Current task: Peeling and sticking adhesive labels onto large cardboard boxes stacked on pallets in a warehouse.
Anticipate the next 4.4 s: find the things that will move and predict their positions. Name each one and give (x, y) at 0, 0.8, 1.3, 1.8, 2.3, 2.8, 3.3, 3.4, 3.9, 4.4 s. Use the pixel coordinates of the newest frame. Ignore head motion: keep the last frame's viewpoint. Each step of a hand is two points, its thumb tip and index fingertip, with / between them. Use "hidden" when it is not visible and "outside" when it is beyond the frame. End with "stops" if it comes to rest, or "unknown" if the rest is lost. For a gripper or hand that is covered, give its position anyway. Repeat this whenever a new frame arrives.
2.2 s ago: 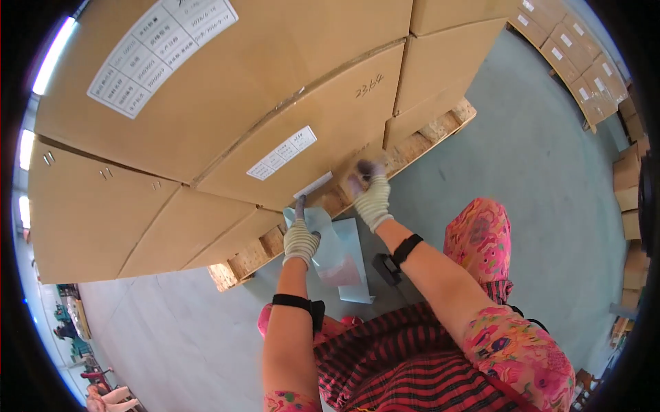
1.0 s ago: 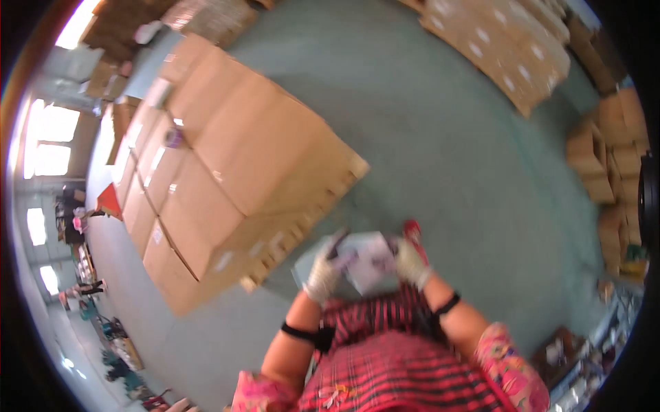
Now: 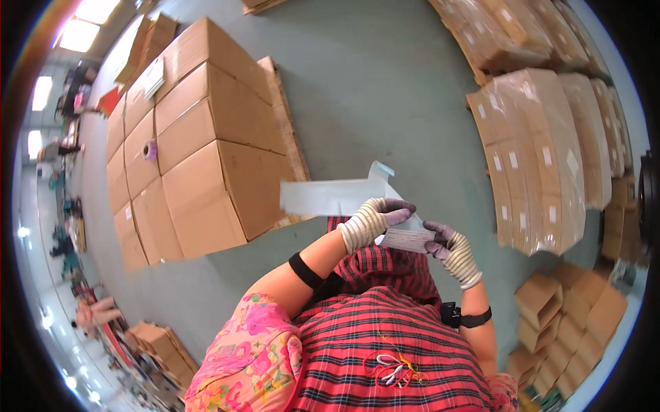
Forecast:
light blue label backing strip: (371, 198) (353, 167) (345, 188) (287, 192) (276, 196) (279, 193) (289, 188) (292, 189) (309, 208) (302, 192)
white printed label: (406, 240) (385, 159) (353, 170) (262, 209) (249, 209) (241, 209) stops
white printed label: hidden hidden hidden hidden hidden hidden (304, 183) (306, 182) (315, 185) (274, 203)
left hand: (406, 214)/(410, 208) (354, 173)/(346, 172) (351, 204)/(349, 208) (269, 208)/(276, 211) (251, 217)/(252, 220) (266, 205)/(265, 207) (292, 192)/(286, 192) (294, 192)/(289, 192) (328, 210)/(326, 212) (280, 206)/(291, 208)
right hand: (426, 246)/(425, 227) (375, 142)/(364, 144) (324, 167)/(320, 169) (256, 195)/(251, 194) (246, 197)/(242, 193) (245, 174)/(235, 165) (299, 168)/(291, 178) (301, 169)/(294, 177) (306, 184)/(303, 188) (273, 191)/(270, 191)

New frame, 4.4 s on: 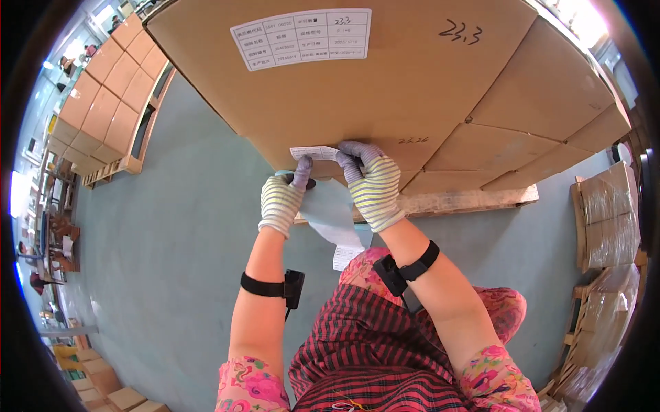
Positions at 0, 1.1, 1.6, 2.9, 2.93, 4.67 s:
light blue label backing strip: (330, 214) (329, 228) (323, 229) (322, 237) (330, 236) (479, 190)
white printed label: hidden (331, 255) (324, 252) (333, 188) stops
left hand: (311, 164)/(304, 185) (310, 231)/(298, 207) (301, 235)/(303, 226) (324, 213)/(318, 208) (333, 220)/(328, 215) (459, 171)/(461, 161)
right hand: (345, 156)/(345, 148) (349, 254)/(338, 223) (348, 253)/(338, 242) (343, 203)/(342, 194) (338, 200)/(336, 191) (517, 198)/(521, 188)

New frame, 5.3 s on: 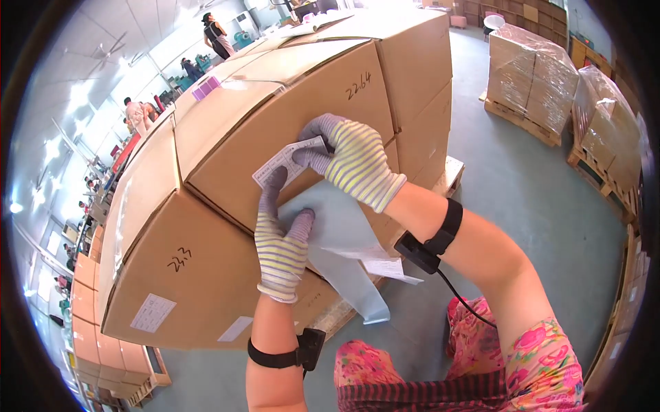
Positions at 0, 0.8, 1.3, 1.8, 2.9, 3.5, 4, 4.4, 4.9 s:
light blue label backing strip: (340, 237) (379, 271) (384, 274) (374, 285) (370, 268) (392, 289) (387, 299) (385, 312) (386, 290)
white printed label: (289, 163) (310, 173) stops
white printed label: hidden (393, 288) (393, 285) (383, 295) (334, 222) stops
white printed label: hidden hidden hidden hidden (400, 256) (402, 276) (396, 291) (383, 251) (378, 247)
left hand: (311, 217)/(283, 174) (369, 268)/(357, 254) (368, 273)/(367, 264) (359, 285)/(358, 276) (341, 250)/(346, 254) (379, 286)/(372, 276) (369, 295)/(366, 289) (358, 306)/(358, 304) (357, 261)/(360, 273)
right hand: (302, 159)/(311, 139) (408, 279)/(384, 260) (409, 276)/(393, 268) (397, 285)/(385, 279) (371, 218)/(385, 190) (412, 278)/(403, 278) (406, 295)/(400, 291) (380, 256)/(378, 252) (376, 250)/(380, 236)

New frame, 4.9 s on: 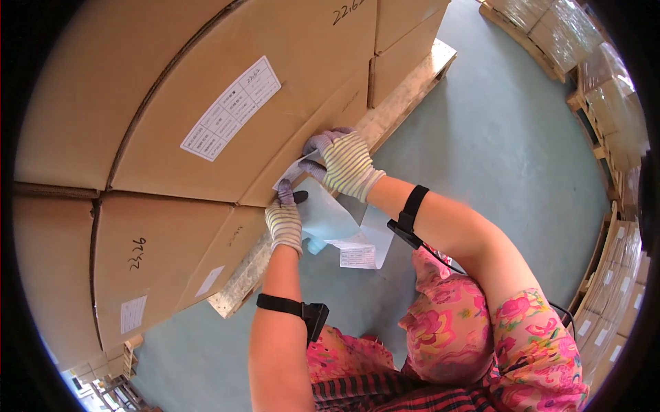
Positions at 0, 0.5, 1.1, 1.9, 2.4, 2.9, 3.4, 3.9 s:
light blue label backing strip: (330, 218) (338, 219) (389, 149) (418, 99) outside outside (480, 57) (461, 87)
white printed label: (295, 171) (310, 185) stops
white printed label: hidden hidden (413, 186) (461, 129) hidden hidden hidden hidden
white printed label: hidden hidden hidden hidden hidden hidden (491, 101) (487, 125)
left hand: (283, 178)/(293, 192) (331, 227)/(310, 197) (369, 145)/(333, 101) (372, 100)/(349, 79) unknown
right hand: (310, 163)/(316, 141) (324, 183)/(322, 156) (417, 158)/(406, 93) (490, 84)/(487, 69) unknown

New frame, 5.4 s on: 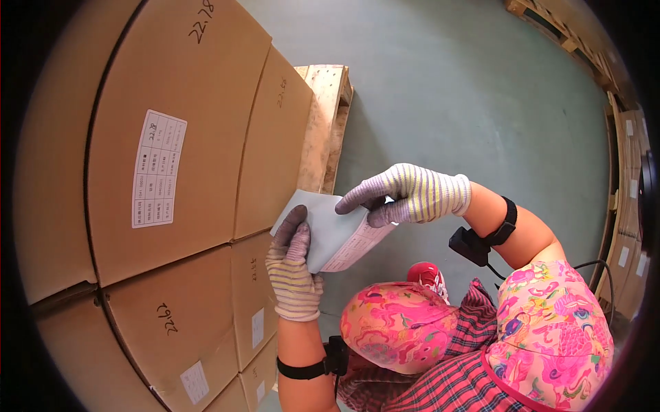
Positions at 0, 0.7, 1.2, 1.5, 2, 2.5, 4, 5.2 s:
light blue label backing strip: (325, 227) (333, 243) (322, 226) (322, 249) (314, 313) (336, 360) hidden hidden
white printed label: (358, 245) (320, 218) (266, 187) (268, 177) (268, 177) (268, 177) hidden hidden
left hand: (307, 228)/(298, 208) (301, 242)/(290, 229) (302, 227)/(267, 198) (307, 272)/(297, 257) (320, 339)/(294, 323) (320, 386)/(318, 360) unknown
right hand: (378, 223)/(343, 208) (324, 190)/(313, 182) (271, 171)/(272, 157) (291, 127)/(302, 114) (321, 277)/(317, 266) (358, 365)/(349, 335) unknown

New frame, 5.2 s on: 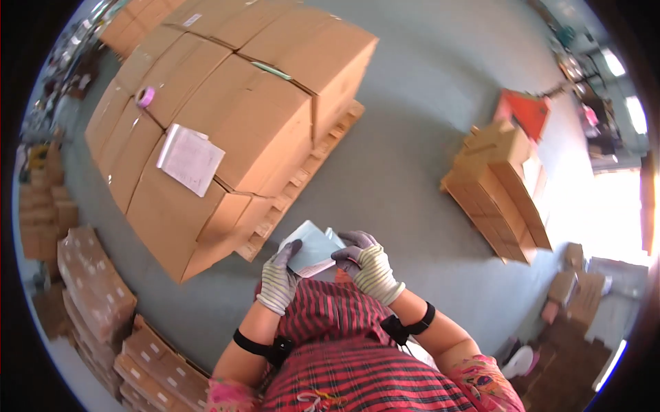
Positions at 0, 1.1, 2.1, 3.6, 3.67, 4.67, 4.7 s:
light blue label backing strip: (312, 250) (269, 194) (316, 208) (295, 196) (298, 200) (298, 221) (296, 220)
white printed label: (318, 269) (263, 167) (263, 157) stops
white printed label: hidden hidden (321, 204) (289, 166) stops
left hand: (295, 246)/(301, 242) (257, 177)/(256, 179) (308, 206)/(308, 202) (292, 194)/(284, 192) (295, 199)/(286, 195) (292, 221)/(288, 219) (291, 221)/(287, 217)
right hand: (342, 261)/(339, 252) (266, 166)/(280, 148) (330, 205)/(322, 201) (301, 177)/(308, 171) (308, 190)/(310, 183) (304, 195)/(300, 193) (303, 192)/(299, 190)

